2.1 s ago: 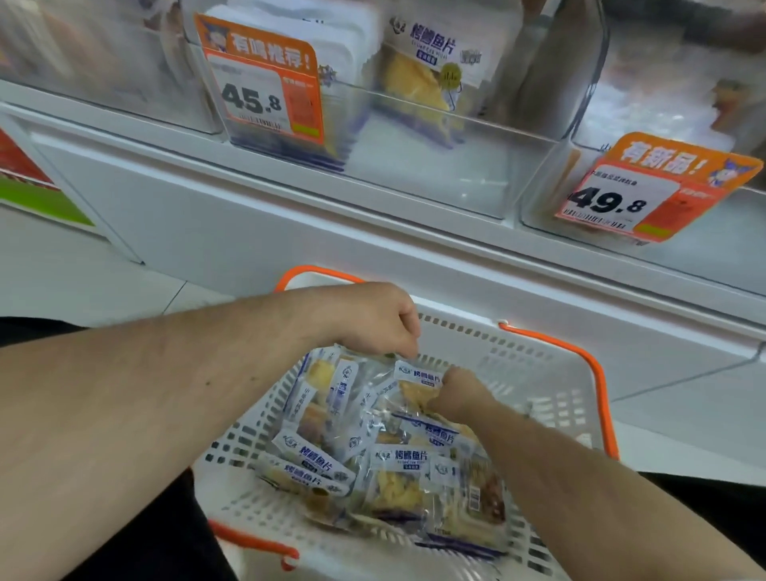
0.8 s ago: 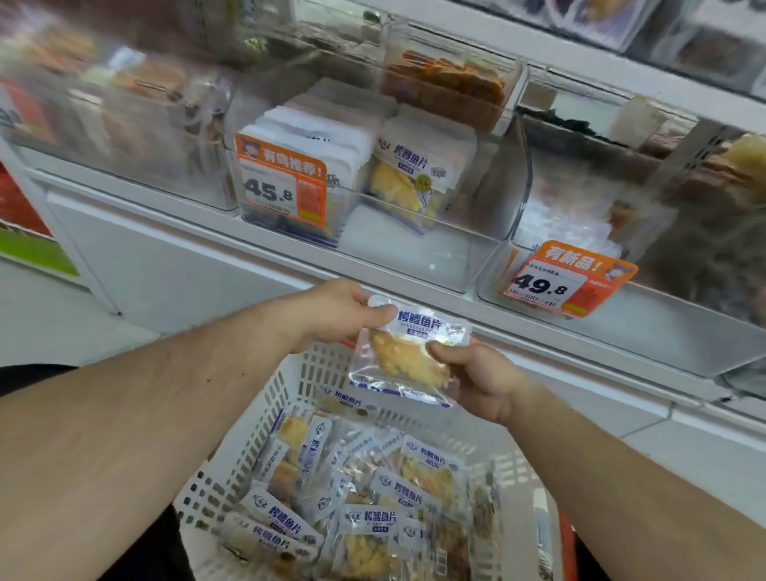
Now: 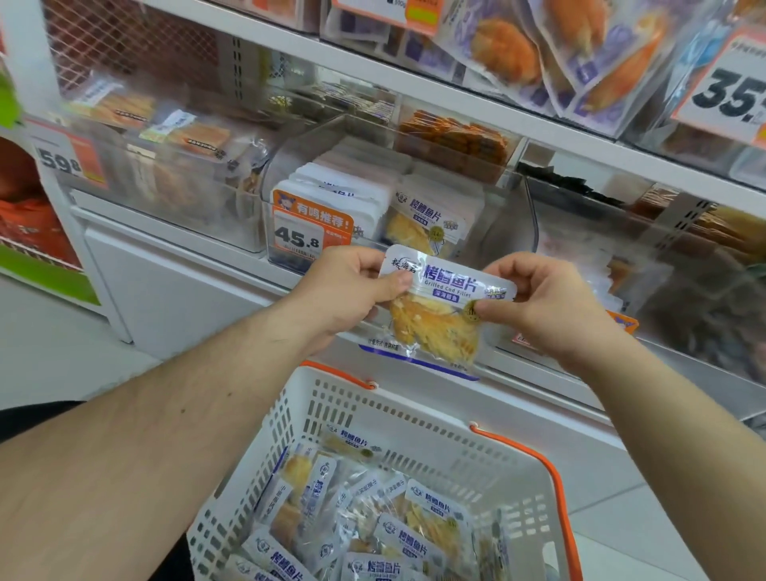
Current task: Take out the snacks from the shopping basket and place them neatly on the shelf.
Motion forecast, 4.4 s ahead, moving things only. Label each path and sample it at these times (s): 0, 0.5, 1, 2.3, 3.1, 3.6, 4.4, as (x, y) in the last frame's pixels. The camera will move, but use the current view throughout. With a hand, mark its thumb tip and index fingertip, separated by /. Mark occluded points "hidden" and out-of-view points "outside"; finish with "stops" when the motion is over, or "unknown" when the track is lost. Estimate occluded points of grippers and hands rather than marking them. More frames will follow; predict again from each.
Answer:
white and blue cod fillet packet: (437, 314) (457, 226) (432, 224) (422, 233) stops
white and blue cod fillet packet: (278, 557) (278, 557) (278, 557) (278, 557) (284, 557) (318, 507) (415, 353)
left hand: (409, 279)/(414, 272) (385, 241)/(377, 238) (396, 256)/(387, 253) (405, 354)/(401, 334) (375, 456)/(378, 427) (374, 434)/(377, 400) (387, 348)/(394, 339)
right hand: (469, 311)/(478, 289) (483, 221)/(495, 214) (456, 214)/(459, 206) (431, 275)/(434, 279) (309, 573)/outside (350, 501)/(344, 512) (444, 353)/(450, 344)

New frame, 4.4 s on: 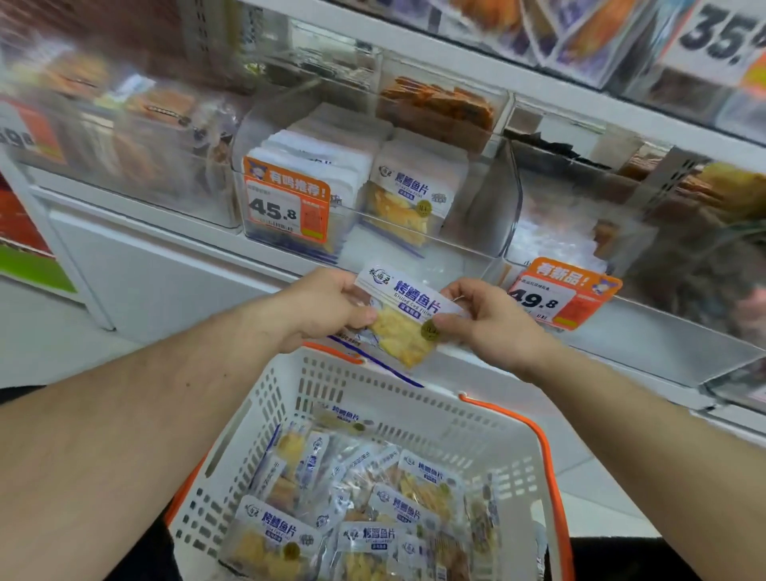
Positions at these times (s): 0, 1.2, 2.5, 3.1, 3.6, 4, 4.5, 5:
white and blue cod fillet packet: (397, 321) (393, 200) (401, 207) stops
white and blue cod fillet packet: (270, 541) (270, 541) (270, 541) (276, 534) (352, 417) (402, 333) (411, 252) (420, 155)
left hand: (371, 319)/(378, 310) (385, 261)/(368, 244) (332, 434)/(342, 415) (349, 426)/(354, 408) (385, 371)/(364, 335) (395, 323)/(381, 320) (380, 264)/(382, 246) (372, 231)/(359, 220)
right hand: (429, 321)/(434, 312) (422, 204)/(427, 197) (360, 411)/(358, 418) (312, 530)/(317, 536) (383, 402)/(381, 405) (452, 314)/(455, 326) (439, 272)/(456, 261) (456, 167)/(465, 160)

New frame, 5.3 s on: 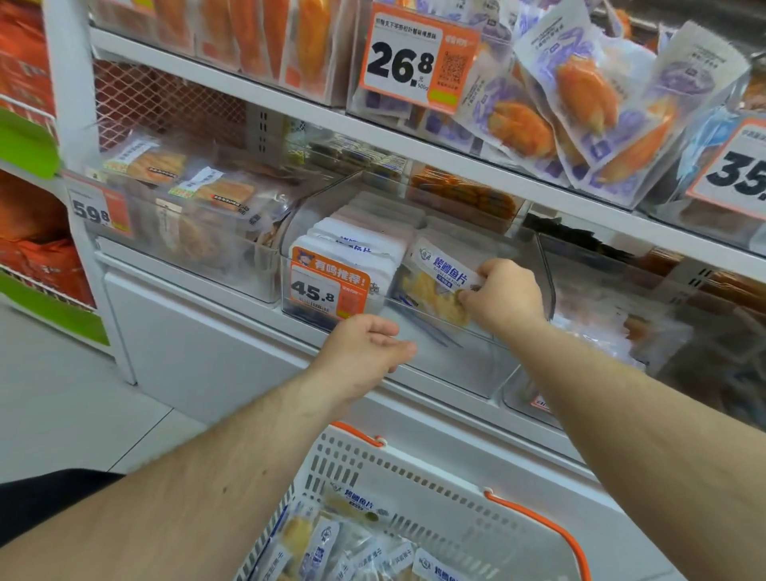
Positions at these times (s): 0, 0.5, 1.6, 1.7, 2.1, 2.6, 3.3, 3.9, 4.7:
small clear packet of brown fish snack: hidden hidden outside outside outside (394, 503) (582, 454) outside (631, 343)
left hand: (416, 342)/(401, 327) (422, 357)/(408, 342) (369, 497)/(360, 473) (369, 497)/(365, 467) (385, 493)/(385, 455) (401, 471)/(382, 396) (540, 444)/(556, 433) (619, 346)/(586, 289) (600, 336)/(563, 277)
right hand: (465, 290)/(468, 288) (456, 300)/(480, 292) outside outside outside (431, 486)/(430, 499) (601, 449)/(595, 428) outside (637, 337)/(641, 316)

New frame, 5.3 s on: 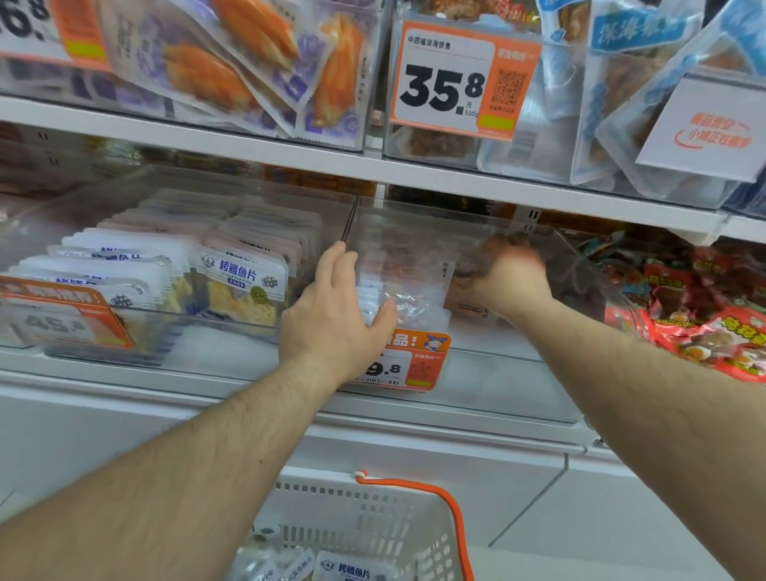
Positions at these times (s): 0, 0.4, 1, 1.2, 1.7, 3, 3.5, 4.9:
small clear packet of brown fish snack: outside outside outside outside outside (310, 442) (427, 374) (474, 294)
left hand: (389, 294)/(350, 244) (360, 312)/(336, 252) (185, 495)/(201, 456) (182, 531)/(190, 503) (194, 518)/(177, 510) (282, 433)/(280, 439) (392, 366)/(383, 367) (387, 304)/(330, 253)
right hand: (476, 280)/(483, 252) (407, 286)/(409, 288) (221, 489)/(226, 499) (209, 573)/(222, 578) outside (319, 440)/(343, 415) (424, 368)/(440, 357) (470, 284)/(479, 266)

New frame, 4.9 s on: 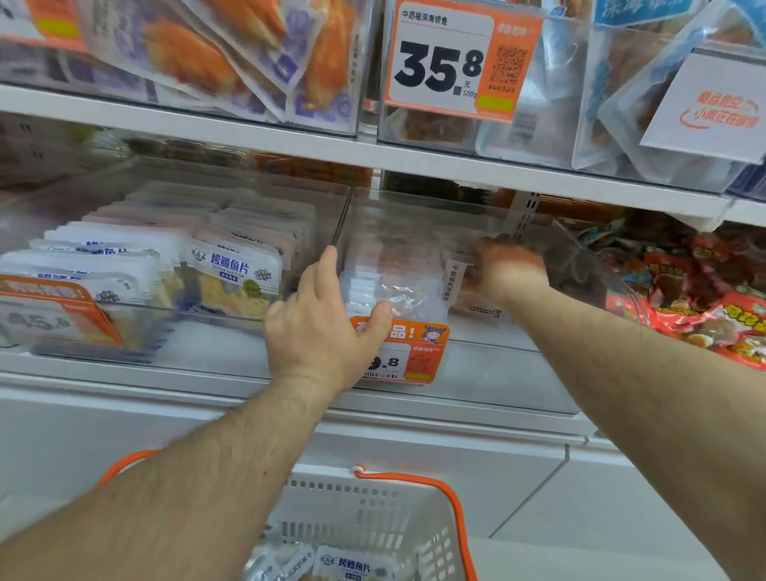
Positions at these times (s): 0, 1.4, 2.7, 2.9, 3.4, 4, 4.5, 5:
small clear packet of brown fish snack: outside outside (326, 578) (291, 546) (249, 522) (350, 414) (498, 257) (480, 289)
left hand: (384, 296)/(324, 244) outside/(216, 560) outside/(214, 578) (255, 579)/(248, 566) (229, 529)/(228, 493) (367, 402)/(362, 379) (397, 294)/(331, 241) (387, 295)/(330, 247)
right hand: (468, 276)/(477, 256) outside (369, 526)/(342, 485) (344, 491)/(310, 443) (311, 492)/(297, 410) (368, 398)/(377, 386) (521, 249)/(531, 231) (499, 282)/(497, 280)

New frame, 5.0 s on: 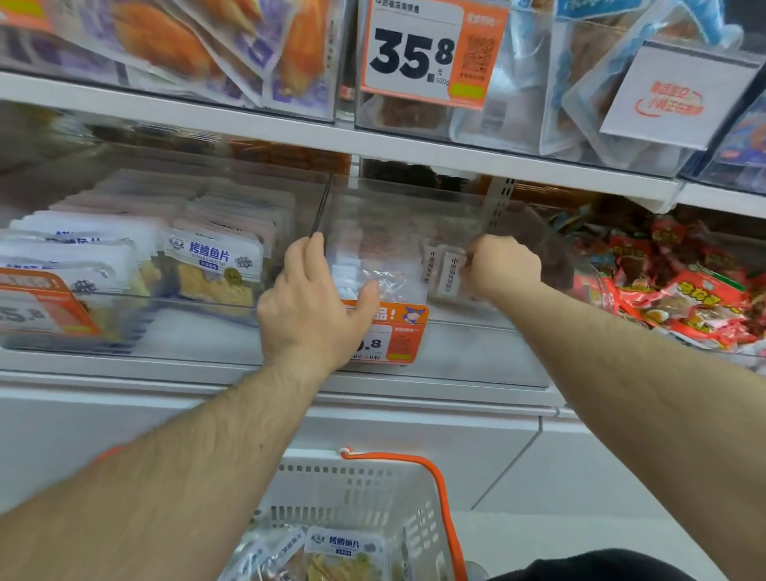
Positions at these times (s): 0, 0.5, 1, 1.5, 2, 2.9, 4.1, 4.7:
white and blue cod fillet packet: outside outside outside outside outside outside (267, 502) (181, 362)
left hand: (368, 279)/(311, 233) (369, 280)/(312, 231) (368, 272)/(314, 226) (307, 395)/(300, 338) (234, 559)/(231, 551) (235, 571)/(223, 567) (242, 498)/(223, 501) (184, 364)/(181, 358)
right hand: (475, 266)/(474, 264) (446, 264)/(453, 264) (447, 238)/(450, 228) (291, 329)/(289, 336) (339, 496)/(337, 506) (370, 549)/(374, 557) (256, 408)/(263, 425) (218, 342)/(226, 339)

